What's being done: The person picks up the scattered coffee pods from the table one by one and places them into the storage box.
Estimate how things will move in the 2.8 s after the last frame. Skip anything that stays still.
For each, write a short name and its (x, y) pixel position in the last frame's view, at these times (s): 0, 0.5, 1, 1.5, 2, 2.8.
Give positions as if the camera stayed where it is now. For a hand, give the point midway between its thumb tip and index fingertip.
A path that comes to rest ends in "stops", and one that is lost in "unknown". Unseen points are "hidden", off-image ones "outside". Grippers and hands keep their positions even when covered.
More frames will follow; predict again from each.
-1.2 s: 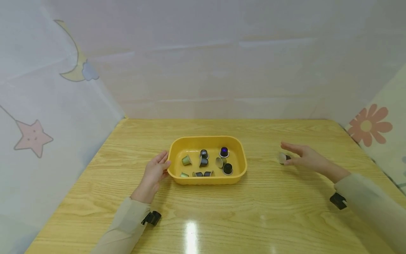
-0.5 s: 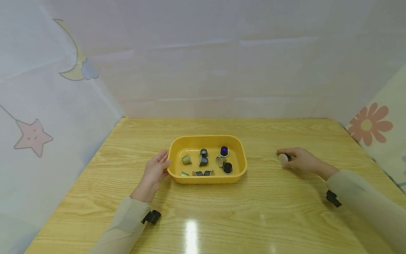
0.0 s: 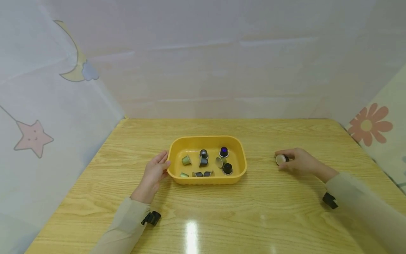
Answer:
black coffee pod with silver lid: (282, 159) (279, 157) (275, 155) (269, 151) (260, 149) (245, 149)
right hand: (281, 160) (279, 158) (274, 156) (269, 152) (260, 150) (245, 150)

